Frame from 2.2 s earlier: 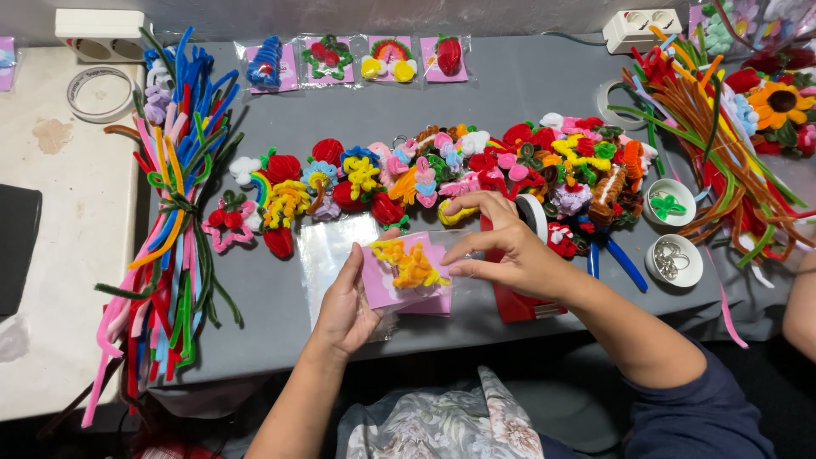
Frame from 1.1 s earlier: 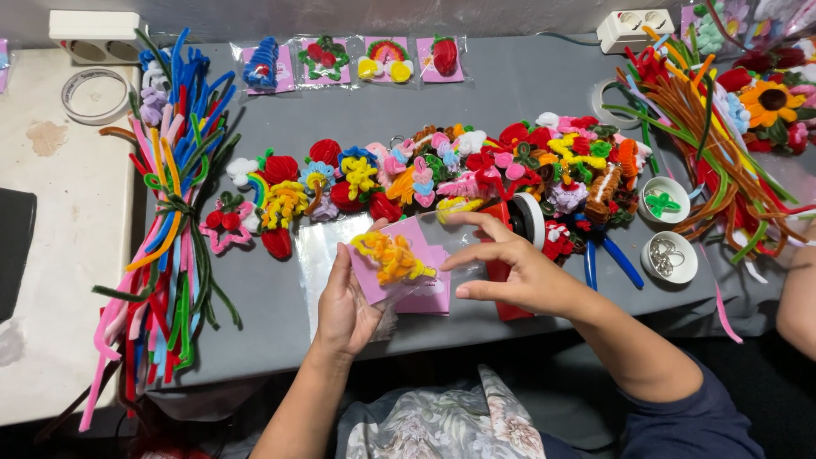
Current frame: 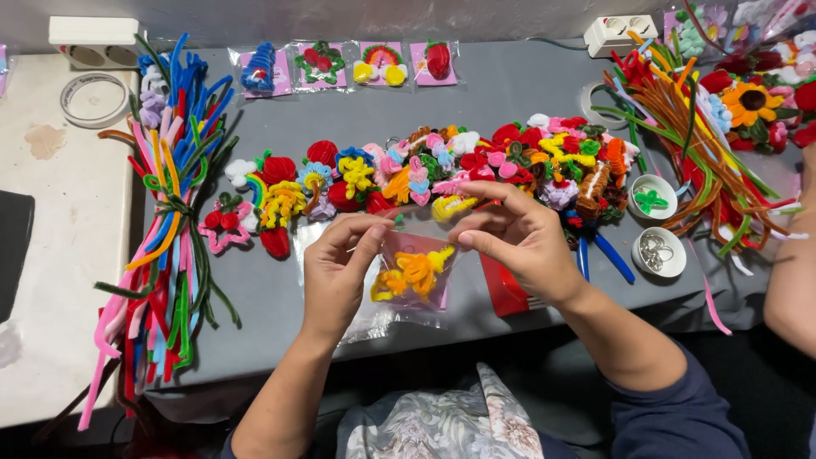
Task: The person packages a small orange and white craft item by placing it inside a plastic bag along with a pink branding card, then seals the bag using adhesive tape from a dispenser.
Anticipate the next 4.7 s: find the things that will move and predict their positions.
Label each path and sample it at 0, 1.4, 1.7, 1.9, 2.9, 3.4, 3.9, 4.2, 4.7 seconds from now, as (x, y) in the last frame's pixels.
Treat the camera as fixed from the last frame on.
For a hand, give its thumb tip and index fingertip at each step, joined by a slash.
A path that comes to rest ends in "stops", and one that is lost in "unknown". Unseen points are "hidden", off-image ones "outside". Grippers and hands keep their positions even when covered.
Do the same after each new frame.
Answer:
clear packet with yellow-orange craft and pink card: (413, 272) (375, 294) (378, 299) (379, 295) (393, 274) (404, 261) (386, 263) (389, 268) (383, 264)
left hand: (383, 228)/(391, 223) (344, 282)/(340, 278) (342, 287)/(337, 284) (344, 287)/(350, 280) (358, 239)/(365, 229) (407, 285)/(392, 248) (410, 278)/(373, 231) (364, 261)/(374, 237) (350, 260)/(373, 261)
right hand: (460, 237)/(458, 191) (422, 278)/(430, 271) (424, 278)/(416, 275) (425, 277)/(410, 268) (421, 250)/(419, 246) (429, 248)/(432, 240) (420, 266)/(395, 260) (433, 246)/(429, 223) (398, 283)/(392, 238)

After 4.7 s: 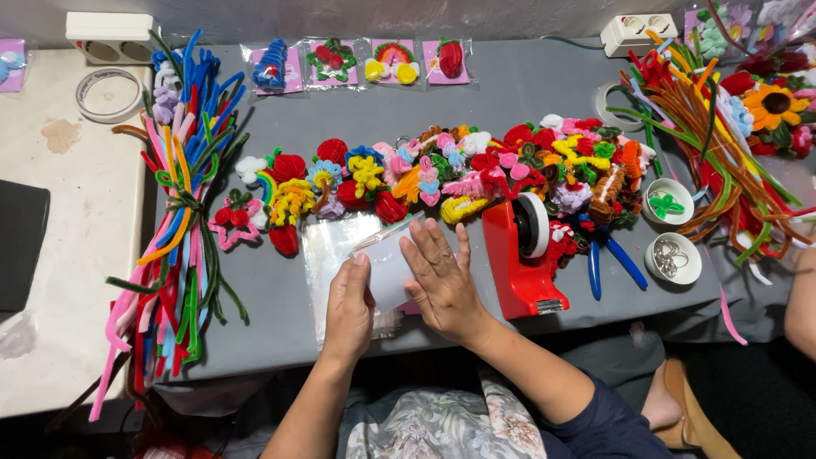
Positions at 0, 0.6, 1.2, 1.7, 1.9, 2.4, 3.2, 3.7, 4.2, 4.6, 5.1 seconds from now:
clear packet with yellow-orange craft and pink card: (390, 264) (394, 266) (410, 261) (430, 259) (432, 259) (430, 262) (439, 253) (431, 237) (432, 233) (429, 233) (420, 231)
small piece of clear tape: hidden hidden hidden hidden hidden (563, 316) (534, 293) (448, 239) (437, 231) (431, 232) hidden
left hand: (358, 259)/(380, 261) (364, 263)/(386, 266) (371, 252)/(394, 253) (397, 236)/(419, 253) (398, 236)/(419, 253) (396, 244)/(420, 232) (411, 240)/(438, 231) (414, 239)/(422, 203) (420, 243)/(424, 204) (414, 243)/(422, 206) (389, 221)/(394, 190)

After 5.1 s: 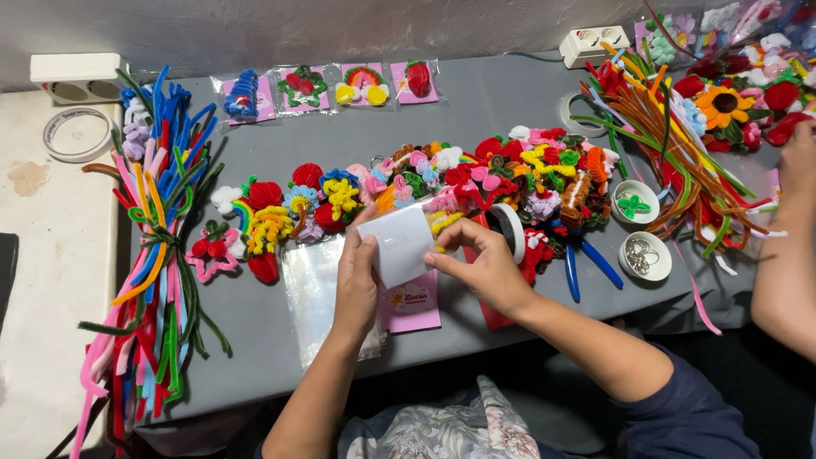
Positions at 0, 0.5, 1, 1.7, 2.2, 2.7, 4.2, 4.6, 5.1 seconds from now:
clear packet with yellow-orange craft and pink card: (399, 245) (402, 257) (410, 261) (409, 251) (430, 261) (437, 262) (430, 253) (457, 204) (488, 88)
left hand: (368, 237)/(371, 207) (378, 243)/(388, 239) (379, 237)/(399, 236) (364, 234)/(393, 230) (397, 247)/(408, 231) (384, 247)/(407, 251) (401, 241)/(412, 236) (361, 220)/(382, 211) (327, 206)/(342, 192)
right hand: (424, 262)/(434, 246) (424, 289)/(421, 269) (427, 293)/(418, 213) (444, 274)/(444, 200) (453, 226)/(444, 217) (462, 218)/(460, 236) (457, 275)/(445, 214) (494, 229)/(484, 166) (508, 104)/(496, 67)

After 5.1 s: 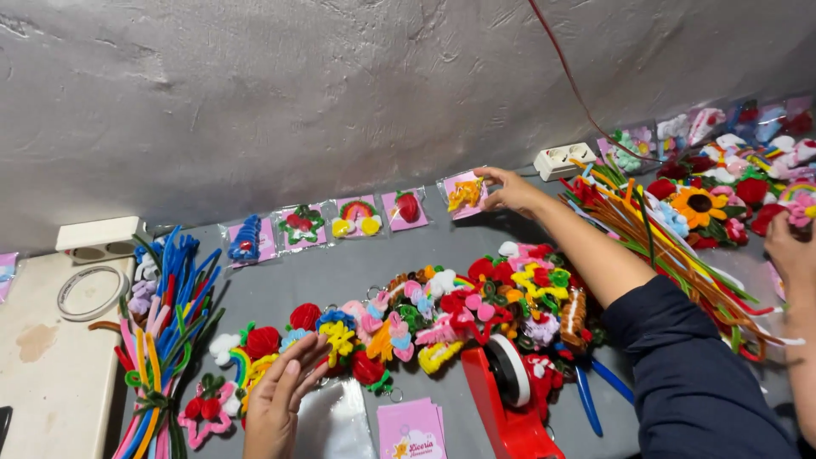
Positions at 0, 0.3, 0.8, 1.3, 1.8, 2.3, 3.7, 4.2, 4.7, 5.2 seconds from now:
clear packet with yellow-orange craft and pink card: (464, 194) (456, 192) (454, 182) (444, 185) (446, 182) (452, 181) (437, 207) stops
left hand: (295, 350)/(315, 326) (288, 348)/(310, 328) (281, 359)/(305, 338) (268, 360)/(303, 341) (266, 362)/(300, 342) (265, 353)/(298, 334) (238, 449)/(244, 436) (272, 437)/(255, 439) (263, 444)/(262, 442) (261, 446)/(268, 437)
right hand: (488, 202)/(472, 167) (478, 202)/(466, 169) (466, 200)/(456, 168) (429, 218)/(419, 174) (425, 180)/(428, 156) (457, 186)/(447, 159) (466, 449)/(465, 424) (406, 425)/(426, 376) (406, 426)/(421, 383) (421, 408)/(417, 378)

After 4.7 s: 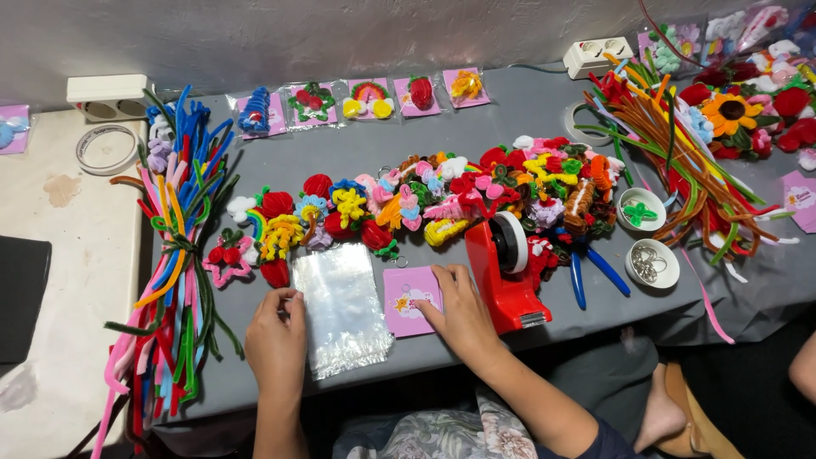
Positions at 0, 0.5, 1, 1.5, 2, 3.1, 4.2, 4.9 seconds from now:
pink branding card: (412, 300) (423, 297) (416, 295) (428, 293) (464, 207) (420, 278) (406, 300) (382, 294)
empty clear plastic bag: hidden hidden hidden hidden hidden (411, 318) (403, 296) (374, 264)
left hand: (296, 300)/(295, 301) (296, 299)/(301, 295) (299, 299)/(309, 286) (318, 297)/(324, 291) (375, 300)/(378, 294) (405, 297)/(410, 287) (385, 288)/(398, 291) (357, 285)/(371, 289)
right hand: (420, 304)/(436, 269) (435, 286)/(434, 260) (439, 290)/(439, 278) (456, 302)/(447, 286) (513, 229)/(518, 209) (441, 257)/(434, 250) (536, 191)/(532, 183) (613, 177)/(617, 187)

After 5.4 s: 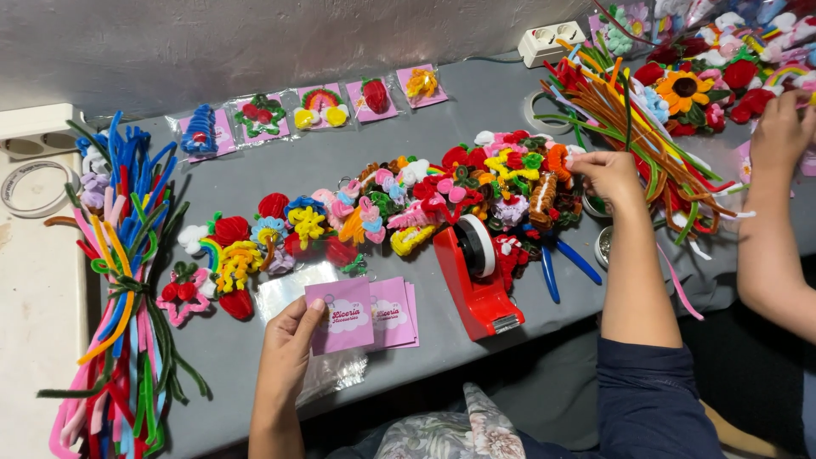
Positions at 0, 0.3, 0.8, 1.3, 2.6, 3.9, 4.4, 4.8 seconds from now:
pink branding card: (339, 315) (339, 315) (341, 316) (335, 316) (326, 308) (320, 302) stops
orange and white pipe-cleaner craft: (561, 159) (561, 156) (510, 171) (448, 192) (450, 196) (383, 312) (377, 302) (373, 304)
empty clear plastic bag: (334, 278) (334, 278) (335, 280) (327, 280) (314, 275) stops
left hand: (317, 305)/(331, 309) (317, 306)/(332, 305) (320, 305)/(335, 304) (314, 306)/(329, 304) (311, 302)/(315, 302) (394, 311)/(395, 295) (381, 309)/(376, 300) (374, 326)/(375, 295)
right hand: (570, 164)/(572, 161) (576, 161)/(578, 149) (529, 174)/(536, 156) (466, 195)/(459, 173) (467, 197)/(468, 183) (419, 277)/(405, 275) (425, 256)/(413, 255) (435, 272)/(421, 269)

